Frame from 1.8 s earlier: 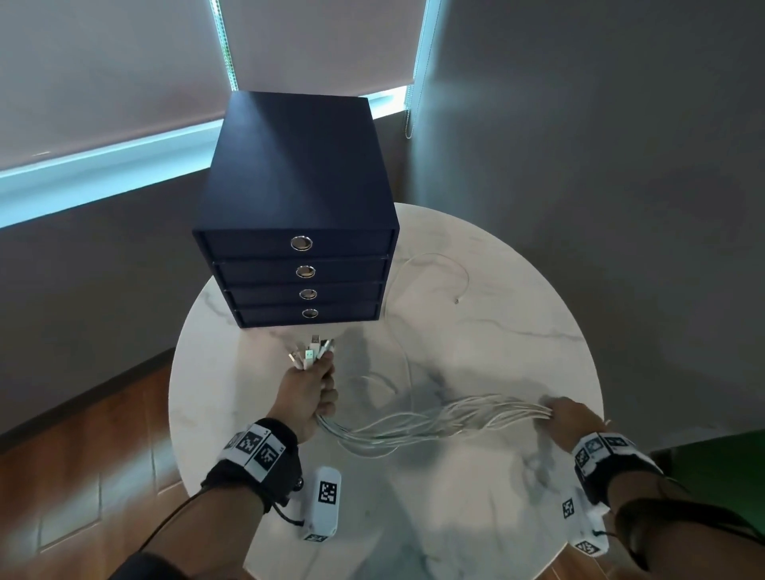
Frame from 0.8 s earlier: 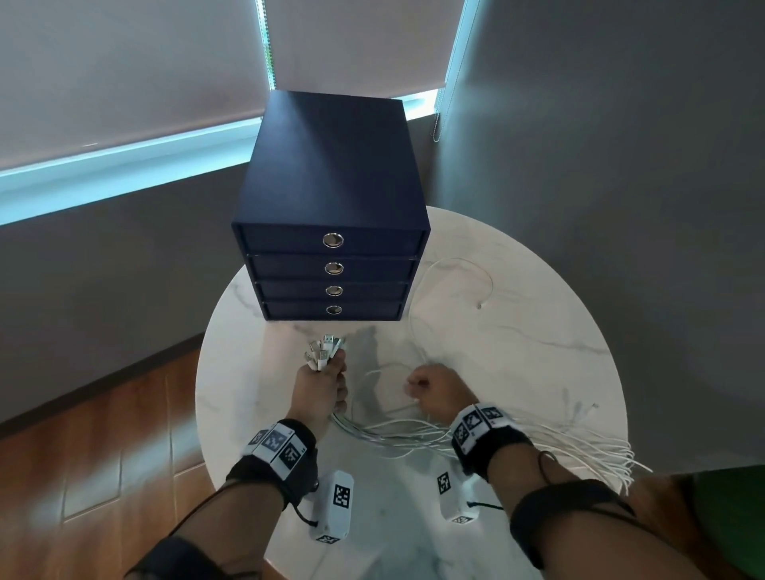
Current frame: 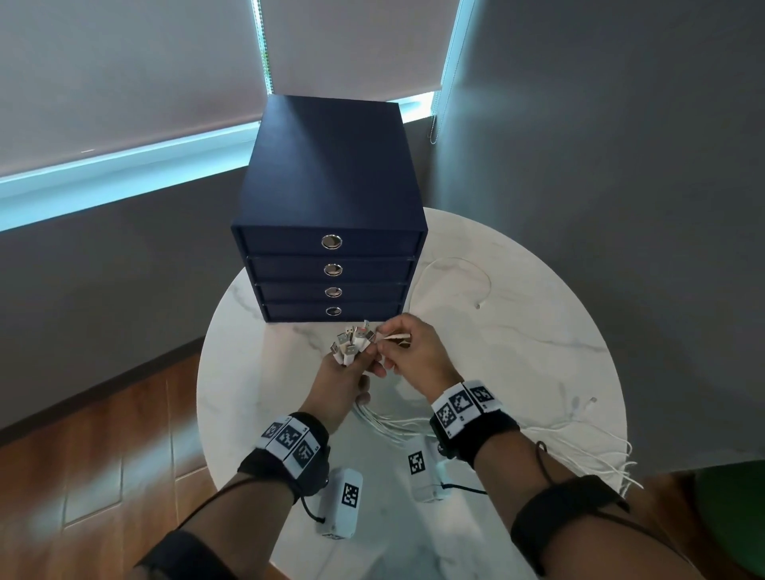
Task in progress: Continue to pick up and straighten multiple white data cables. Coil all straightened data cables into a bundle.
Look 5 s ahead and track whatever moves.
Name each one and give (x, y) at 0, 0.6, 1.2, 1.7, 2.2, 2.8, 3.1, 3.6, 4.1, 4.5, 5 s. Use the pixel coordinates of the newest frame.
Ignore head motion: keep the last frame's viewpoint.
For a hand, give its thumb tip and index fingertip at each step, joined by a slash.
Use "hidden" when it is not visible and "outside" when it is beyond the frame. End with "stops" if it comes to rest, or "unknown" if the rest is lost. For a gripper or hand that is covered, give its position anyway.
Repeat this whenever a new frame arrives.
bundle of white data cables: (400, 427) (392, 424) (386, 424) (381, 423) (390, 412) (396, 416) (415, 425) (446, 425) (448, 410) (398, 381) (480, 377)
single white data cable: (414, 306) (410, 317) (408, 318) (407, 311) (412, 324) (416, 328) (432, 333) (540, 390) hidden hidden hidden
left hand: (372, 346)/(380, 359) (380, 358)/(382, 362) (367, 371)/(375, 377) (375, 364)/(377, 362) (375, 340)/(374, 350) (367, 342)/(368, 344) (355, 348)/(356, 345) (331, 338)/(327, 343) (370, 315)/(368, 323) (338, 312)/(338, 317) (356, 318)/(353, 323)
right hand: (380, 341)/(381, 335) (383, 344)/(372, 314) (347, 340)/(339, 336) (368, 319)/(361, 302) (372, 357)/(362, 376) (378, 365)/(370, 373) (411, 381)/(408, 382) (635, 401)/(629, 400) (457, 359)/(459, 337) (415, 404)/(426, 412) (634, 395)/(630, 399)

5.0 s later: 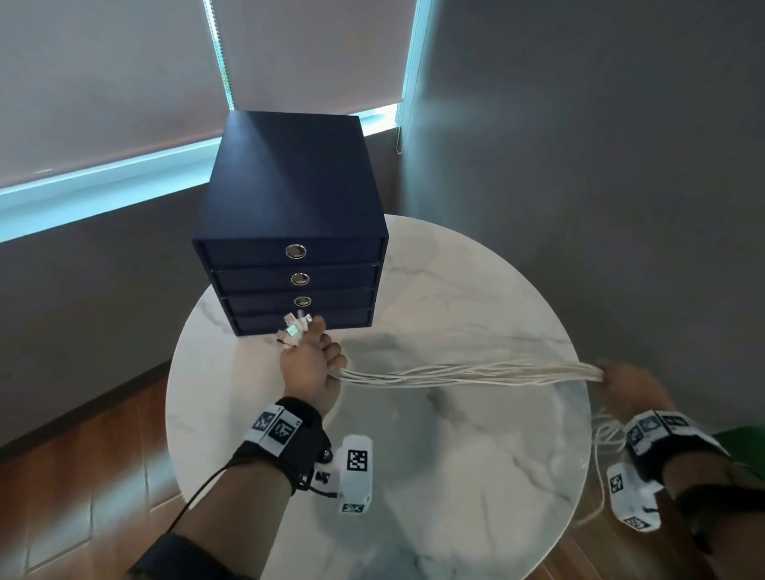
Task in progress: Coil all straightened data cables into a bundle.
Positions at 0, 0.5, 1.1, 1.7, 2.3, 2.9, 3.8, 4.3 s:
bundle of white data cables: (448, 374) (415, 391) (366, 384) (369, 396) (358, 393) (364, 384) (418, 340) (406, 351)
left hand: (324, 325)/(320, 330) (318, 324)/(315, 336) (341, 335)/(332, 337) (350, 333)/(342, 328) (353, 332)/(349, 327) (335, 335)/(343, 329) (451, 366)/(413, 387) (389, 267)/(378, 318)
right hand: (592, 381)/(589, 385) (454, 424)/(459, 369) (368, 393)/(388, 403) (382, 411)/(396, 418) (351, 411)/(377, 419) (367, 412)/(389, 414) (425, 290)/(453, 303) (376, 363)/(377, 384)

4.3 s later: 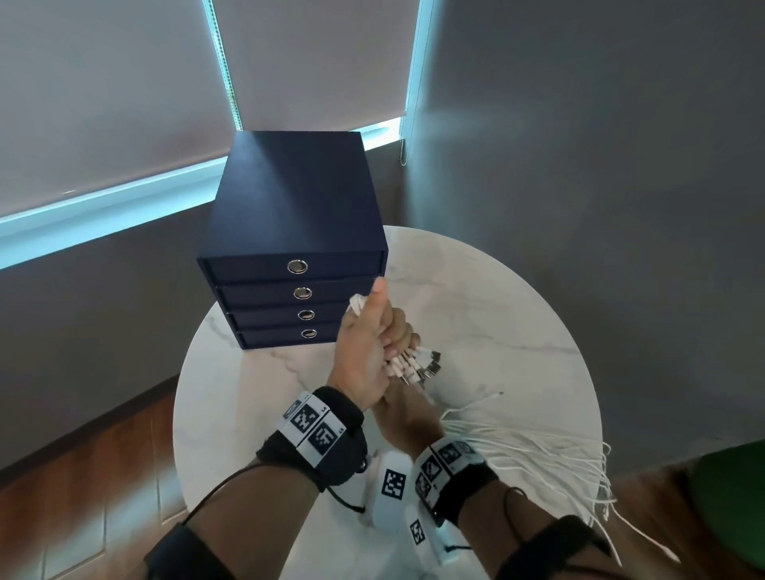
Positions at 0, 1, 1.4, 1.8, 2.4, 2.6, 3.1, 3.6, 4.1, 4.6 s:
bundle of white data cables: (406, 365) (359, 379) (421, 364) (405, 353) (395, 346) (392, 338) (390, 326) (363, 331) (366, 342) (374, 349)
left hand: (386, 282)/(376, 332) (383, 332)/(370, 368) (438, 374)/(410, 411) (425, 351)/(407, 368) (397, 316)/(378, 353) (387, 303)/(361, 339) (371, 282)/(359, 320) (357, 293)/(362, 313) (386, 338)/(370, 335) (399, 364)/(386, 348)
right hand: (378, 376)/(379, 397) (379, 444)/(396, 451) (441, 367)/(444, 358) (394, 358)/(390, 365) (396, 350)/(381, 348) (398, 329)/(395, 342) (395, 366)/(394, 375) (348, 388)/(359, 392) (357, 413)/(365, 426) (382, 413)/(381, 416)

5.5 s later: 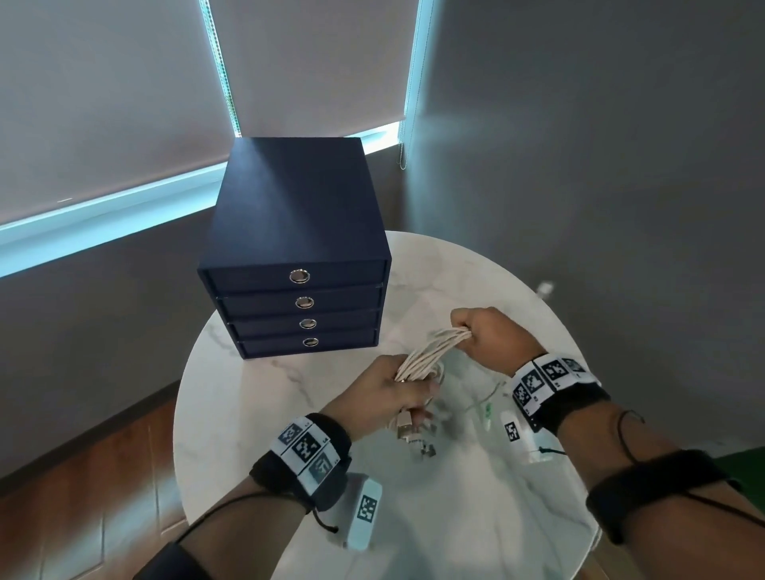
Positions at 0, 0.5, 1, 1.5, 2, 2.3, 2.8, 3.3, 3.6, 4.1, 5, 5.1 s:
bundle of white data cables: (421, 368) (406, 349) (396, 342) (383, 339) (382, 345) (388, 356) (390, 373) (409, 361) (382, 324) (374, 336) (405, 358) (404, 358)
left hand: (435, 386)/(431, 391) (414, 329)/(398, 353) (403, 319)/(396, 343) (419, 353)/(397, 333) (429, 387)/(403, 344) (425, 441)/(401, 360) (404, 397)/(402, 383) (421, 349)/(414, 359) (389, 305)/(381, 323) (401, 343)/(393, 364) (410, 346)/(403, 348) (406, 343)/(404, 346)
right hand: (452, 340)/(467, 342) (402, 393)/(411, 368) (382, 391)/(379, 392) (378, 420)/(383, 432) (393, 414)/(385, 418) (410, 420)/(419, 426) (436, 360)/(426, 366) (435, 319)/(425, 343) (418, 384)/(408, 400) (388, 403)/(397, 417) (428, 322)/(413, 327) (423, 348)/(411, 340)

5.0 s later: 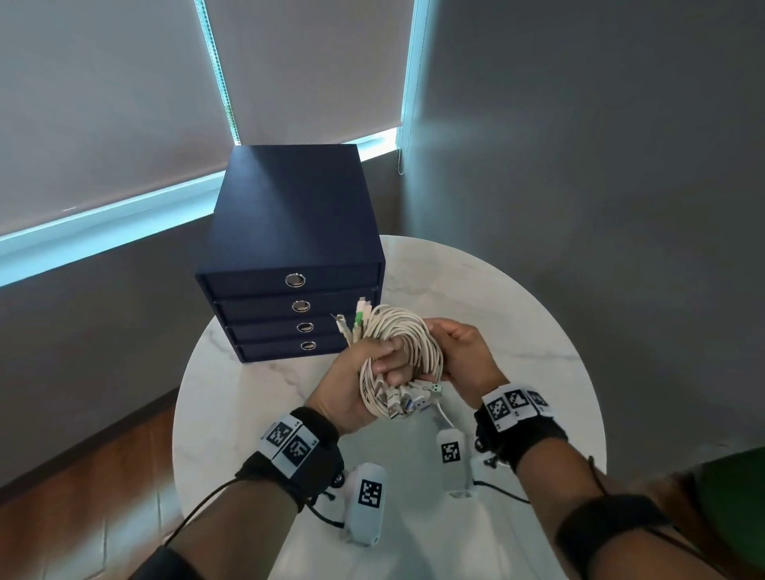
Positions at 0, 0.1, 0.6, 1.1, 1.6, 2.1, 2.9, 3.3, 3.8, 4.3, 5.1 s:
bundle of white data cables: (398, 359) (397, 359) (380, 349) (386, 372) (396, 361) (366, 338) (363, 346) (372, 346) (383, 349) (376, 371) (321, 401)
left hand: (402, 346)/(395, 349) (398, 344)/(397, 347) (386, 332)/(383, 343) (401, 353)/(402, 386) (396, 345)/(395, 356) (382, 332)/(385, 334) (373, 331)/(369, 342) (375, 333)/(372, 341) (392, 354)/(394, 350) (376, 378)/(371, 377) (310, 414)/(312, 415)
right hand: (421, 324)/(407, 329) (416, 350)/(406, 342) (394, 398)/(387, 413) (399, 376)/(402, 386) (429, 330)/(422, 337) (386, 396)/(371, 403) (366, 398)/(367, 412) (361, 407)/(369, 363) (375, 404)/(412, 337) (392, 357)/(390, 383) (322, 374)/(372, 350)

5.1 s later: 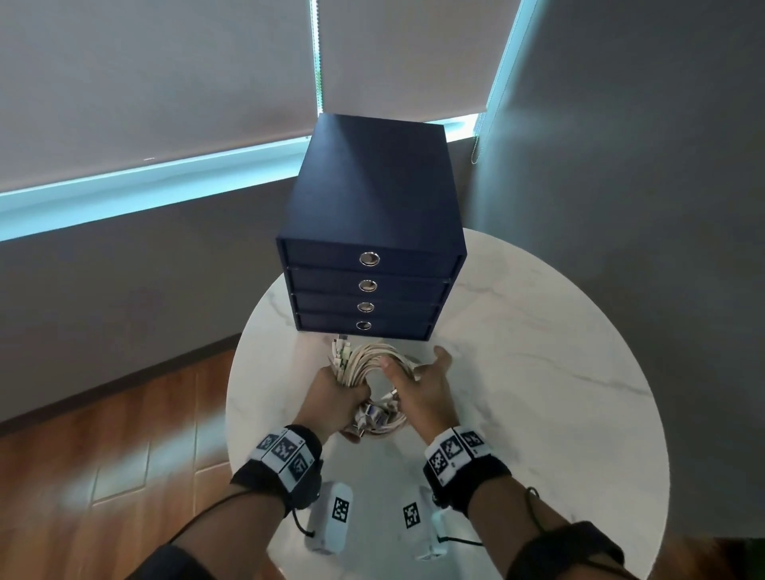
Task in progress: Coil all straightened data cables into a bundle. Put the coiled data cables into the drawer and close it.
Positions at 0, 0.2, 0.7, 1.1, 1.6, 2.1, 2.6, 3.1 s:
bundle of white data cables: (375, 385) (364, 389) (342, 398) (326, 389) (314, 383) (331, 361) (370, 356) (366, 352)
navy drawer with ring pull: (363, 325) (363, 325) (363, 325) (363, 325) (363, 325) (362, 366) (362, 383) (357, 384)
left hand: (362, 396)/(365, 398) (352, 395)/(355, 397) (332, 394)/(332, 392) (324, 381)/(314, 385) (314, 377)/(311, 382) (318, 357)/(321, 362) (359, 348)/(353, 353) (365, 352)/(334, 354)
right hand: (382, 359)/(431, 344) (369, 370)/(378, 369) (346, 368)/(351, 390) (365, 353)/(356, 355) (357, 325)/(354, 326) (351, 379)/(342, 376) (350, 432)/(340, 399) (381, 396)/(369, 399)

